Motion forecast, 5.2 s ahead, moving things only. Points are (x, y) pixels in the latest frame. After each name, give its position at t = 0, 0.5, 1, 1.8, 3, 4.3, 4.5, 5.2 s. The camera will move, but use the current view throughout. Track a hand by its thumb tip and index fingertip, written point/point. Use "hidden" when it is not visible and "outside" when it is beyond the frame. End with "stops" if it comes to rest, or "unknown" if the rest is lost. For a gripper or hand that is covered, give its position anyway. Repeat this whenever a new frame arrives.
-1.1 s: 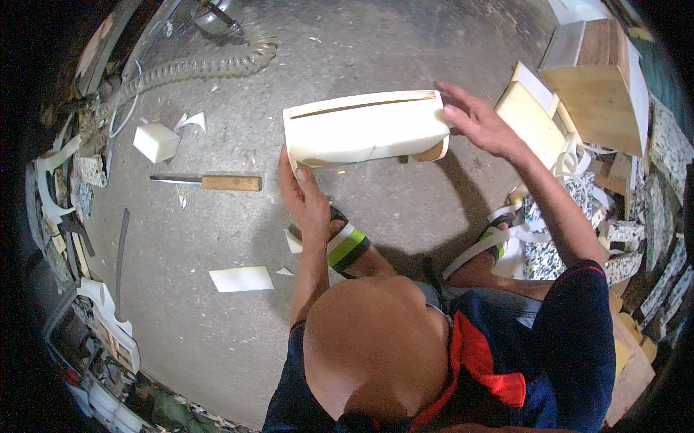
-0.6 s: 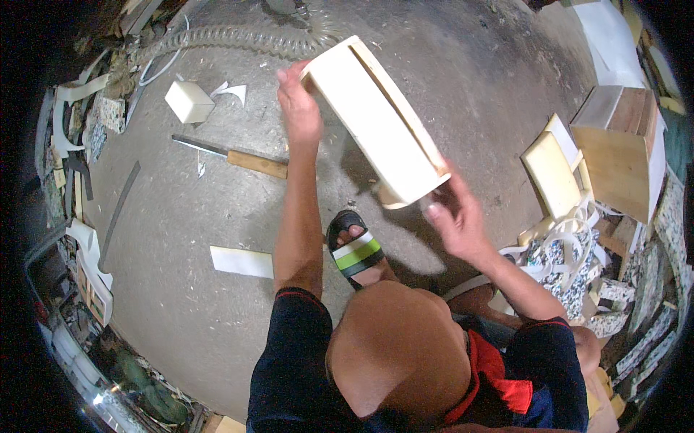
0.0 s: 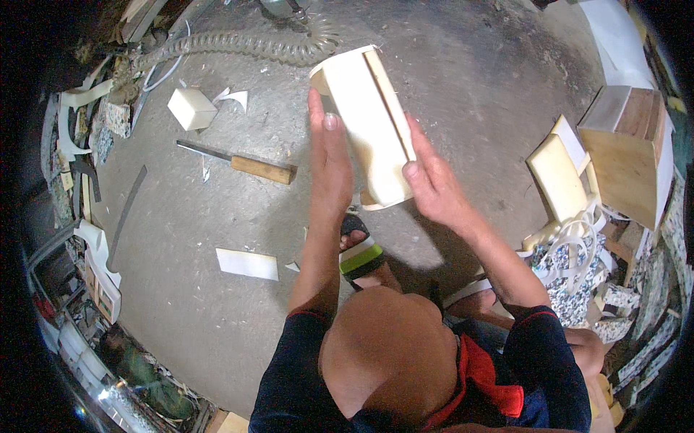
foam-covered wooden frame: (365, 127) (337, 137) (328, 142) (339, 140) (380, 121) (413, 113) (420, 115) (421, 115)
left hand: (332, 117)/(313, 96) (338, 125)/(297, 100) (312, 132)/(283, 109) (320, 131)/(296, 110) (355, 84)/(346, 58) (366, 52)/(375, 56) (379, 59)/(382, 60) (316, 85)/(330, 86)
right hand: (401, 167)/(408, 121) (360, 211)/(375, 132) (353, 187)/(366, 126) (368, 145)/(371, 99) (392, 154)/(421, 108) (463, 128)/(472, 106) (465, 128)/(480, 108) (471, 122)/(478, 108)

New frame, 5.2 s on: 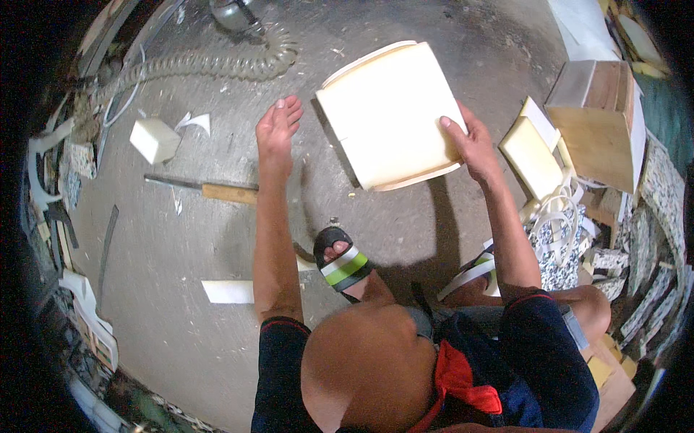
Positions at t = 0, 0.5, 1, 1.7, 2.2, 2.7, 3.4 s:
foam-covered wooden frame: (390, 116) (400, 117) (398, 117) (375, 99) (357, 105) (362, 109) (368, 121)
metal spray gun with canister: (233, 12) (233, 12) (233, 12) (233, 12) (233, 12) (257, 18) (513, 71)
clear coiled air hose: (201, 65) (201, 65) (201, 65) (201, 65) (201, 65) (201, 65) (255, 68)
left hand: (280, 99)/(293, 97) (317, 122)/(326, 125) (351, 126)/(360, 136) (369, 145)/(362, 102) (362, 153)/(361, 118) (384, 149)/(369, 131) (369, 161)/(362, 141)
right hand: (442, 118)/(446, 102) (453, 104)/(456, 104) (442, 101)/(444, 112) (405, 166)/(414, 166) (259, 16)/outside outside (543, 92)/(534, 68)

